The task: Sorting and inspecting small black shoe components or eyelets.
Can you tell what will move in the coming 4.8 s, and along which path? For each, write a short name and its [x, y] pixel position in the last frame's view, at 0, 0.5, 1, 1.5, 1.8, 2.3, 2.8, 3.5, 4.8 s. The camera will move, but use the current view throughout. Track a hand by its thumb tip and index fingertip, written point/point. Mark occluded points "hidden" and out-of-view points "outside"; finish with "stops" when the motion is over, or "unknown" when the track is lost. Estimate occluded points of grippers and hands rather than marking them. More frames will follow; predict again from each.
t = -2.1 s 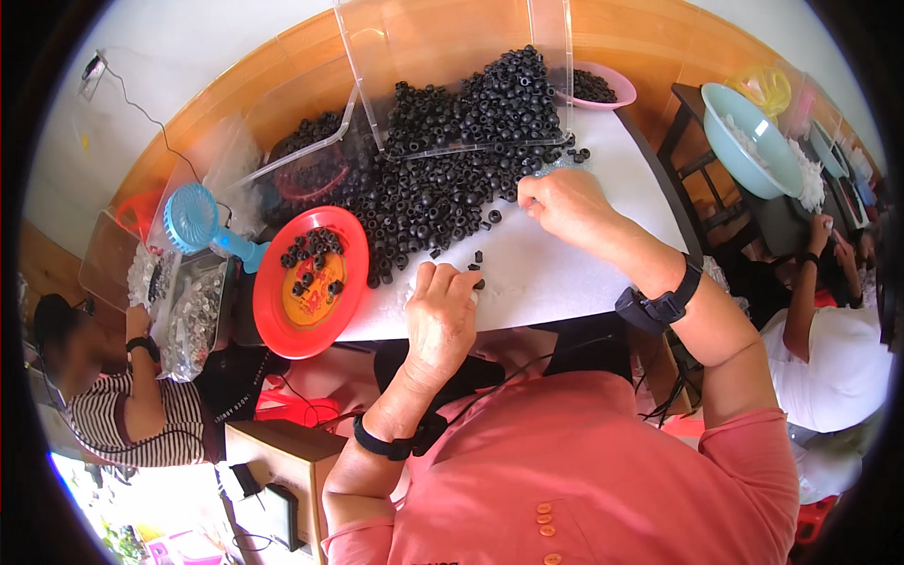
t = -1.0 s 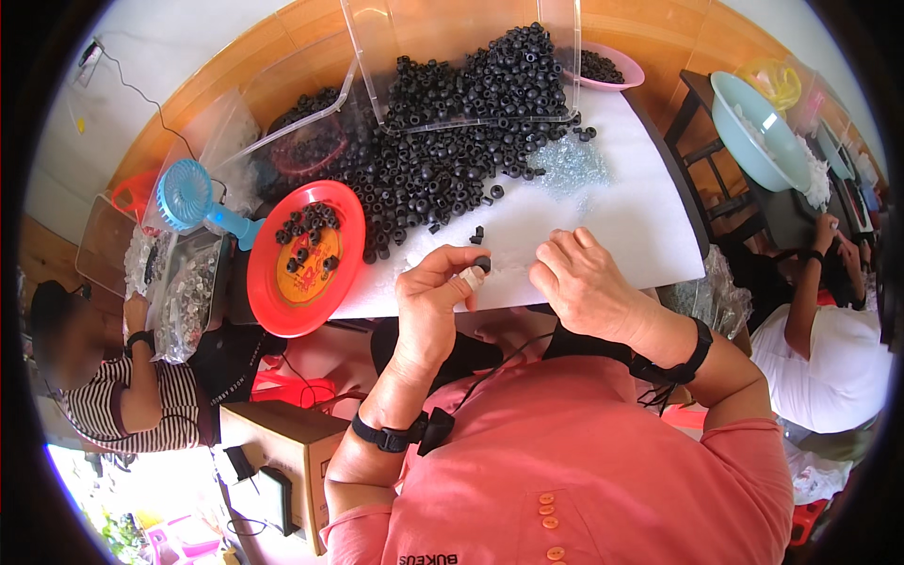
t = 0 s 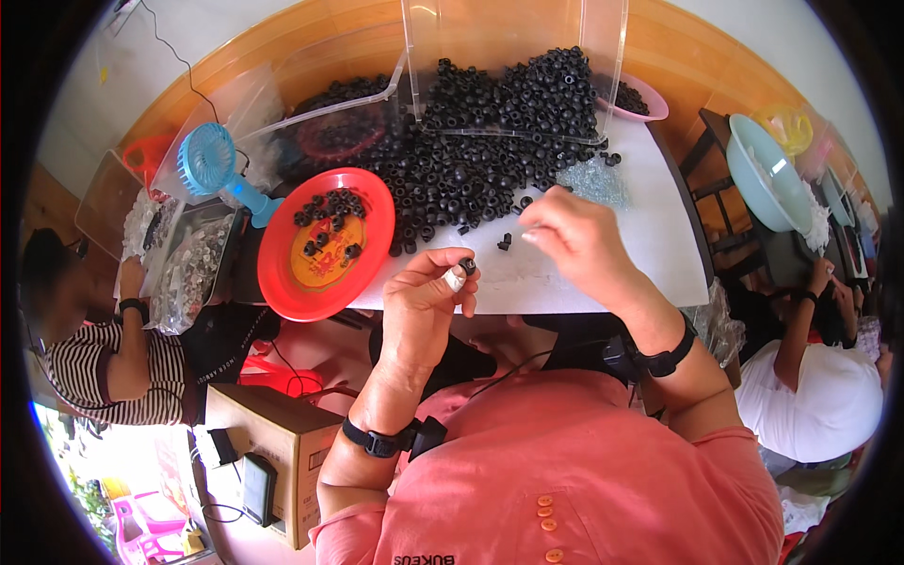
black round plastic cap: [466, 266] [471, 274] [503, 269] [512, 268] stops
small black cylindrical insert: [503, 246] [520, 248] [535, 249] [549, 251] [544, 256] [519, 262] [515, 266] [516, 274] hidden
left hand: [464, 268]/[471, 255] [464, 274]/[473, 259] [497, 272]/[504, 257] [506, 271]/[513, 257] [506, 273]/[513, 261] [507, 276]/[511, 263] [508, 275]/[510, 267] [508, 277]/[509, 269] [506, 278]/[513, 274]
right hand: [529, 235]/[534, 231] [549, 253]/[546, 250] [564, 256]/[564, 253] [552, 258]/[558, 253] [545, 260]/[554, 254] [528, 264]/[529, 256] [519, 269]/[529, 263] [530, 279]/[536, 275] [517, 281]/[536, 275]

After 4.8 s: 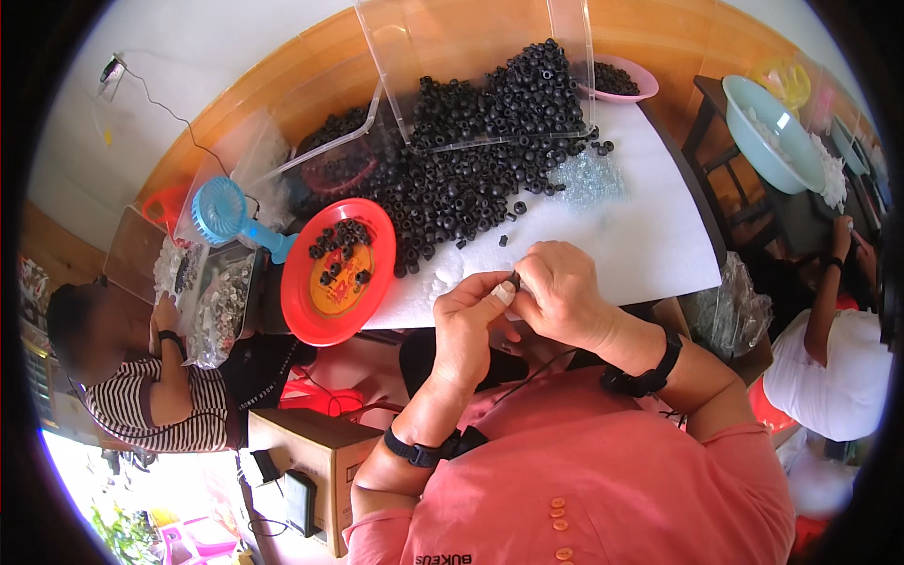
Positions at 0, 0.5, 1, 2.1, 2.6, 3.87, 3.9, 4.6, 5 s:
right hand: [516, 288]/[531, 280] [521, 298]/[535, 287] [520, 279]/[528, 278] [519, 279]/[519, 273] [517, 277]/[522, 274] [508, 274]/[514, 272] [506, 275]/[514, 273] stops

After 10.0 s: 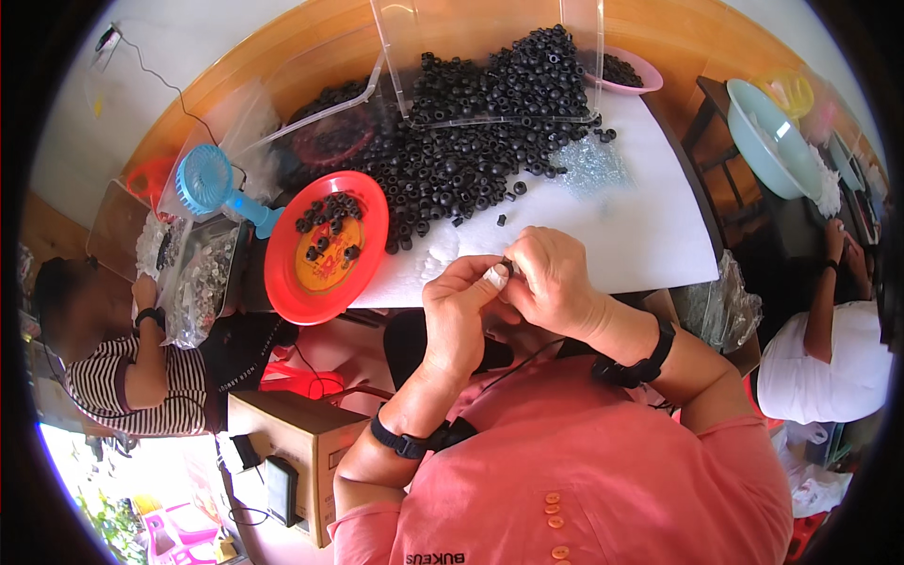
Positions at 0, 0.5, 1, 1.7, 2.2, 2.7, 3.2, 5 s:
black round plastic cap: [506, 267] [419, 249] [339, 233] hidden hidden hidden hidden hidden
black round plastic cap: [520, 188] [520, 188] [520, 188] [520, 195] [518, 242] [522, 240] [518, 239] [489, 219]
left hand: [499, 269]/[508, 271] [502, 280]/[511, 292] [347, 237]/[339, 224] [510, 201]/[513, 194] [517, 250]/[516, 239] [520, 247]/[519, 233] [515, 246]/[519, 229] [485, 223]/[489, 207]
right hand: [507, 272]/[520, 263] [498, 294]/[516, 277] [595, 221]/[596, 216] [593, 218]/[594, 207] [596, 206]/[592, 195] [583, 218]/[572, 207] [569, 218]/[566, 211] [777, 555]/[764, 542]

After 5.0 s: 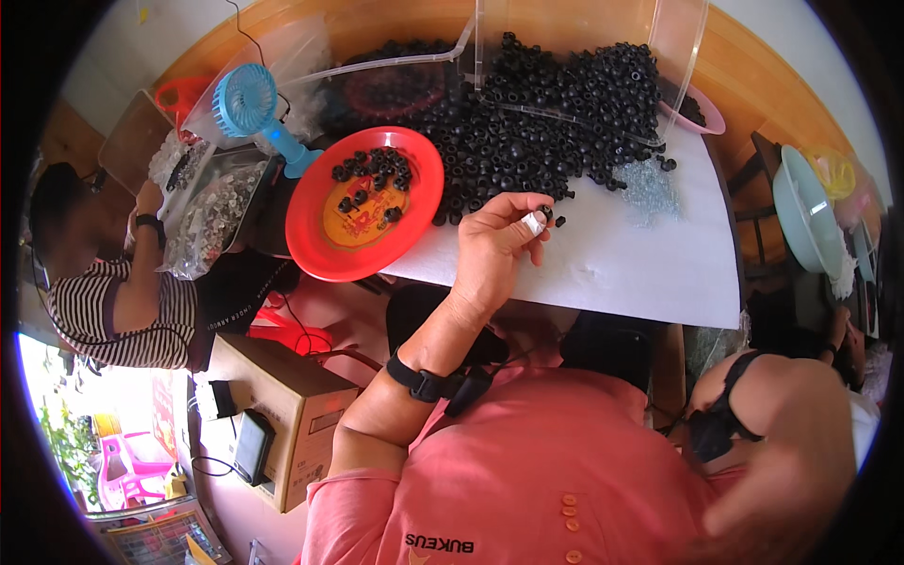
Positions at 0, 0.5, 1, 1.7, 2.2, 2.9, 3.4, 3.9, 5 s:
black round plastic cap: [544, 213] [544, 212] [535, 220] [525, 225] [532, 221] [529, 209] [531, 210] [537, 211] [536, 216]
small black cylindrical insert: [559, 222] [559, 222] [559, 222] [559, 222] [559, 222] hidden hidden hidden [539, 203]

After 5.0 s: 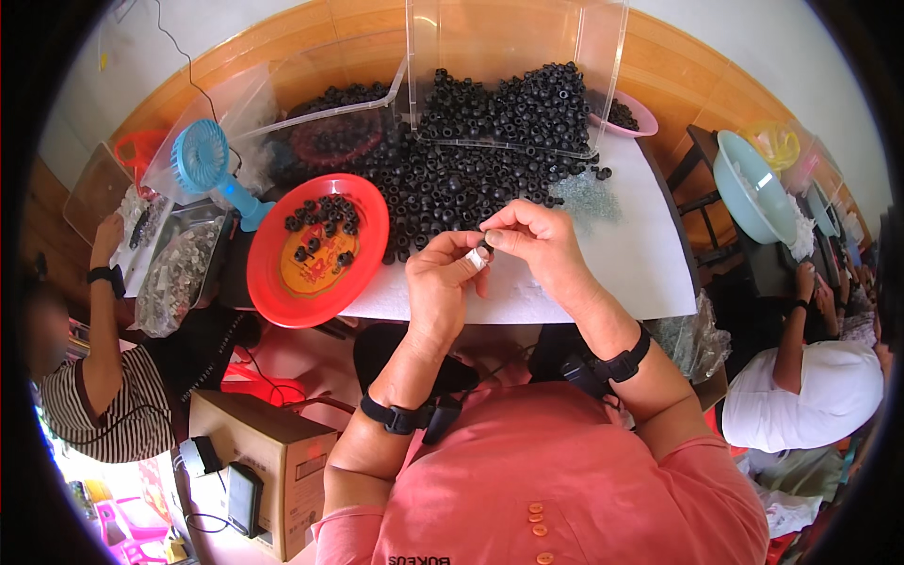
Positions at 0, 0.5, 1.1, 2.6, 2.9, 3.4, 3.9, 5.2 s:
black round plastic cap: [486, 247] [487, 246] hidden [504, 270] hidden hidden hidden hidden
left hand: [482, 248]/[482, 239] [481, 248]/[482, 239] [490, 255]/[490, 250] [501, 265]/[505, 275] [469, 264]/[470, 268] [473, 258]/[471, 220] [622, 14]/[641, 0] [270, 113]/[282, 72]
right hand: [491, 234]/[489, 230] [503, 242]/[500, 233] [496, 248]/[510, 245] [499, 280]/[513, 262] [496, 288]/[511, 267] [824, 332]/[813, 250] unknown

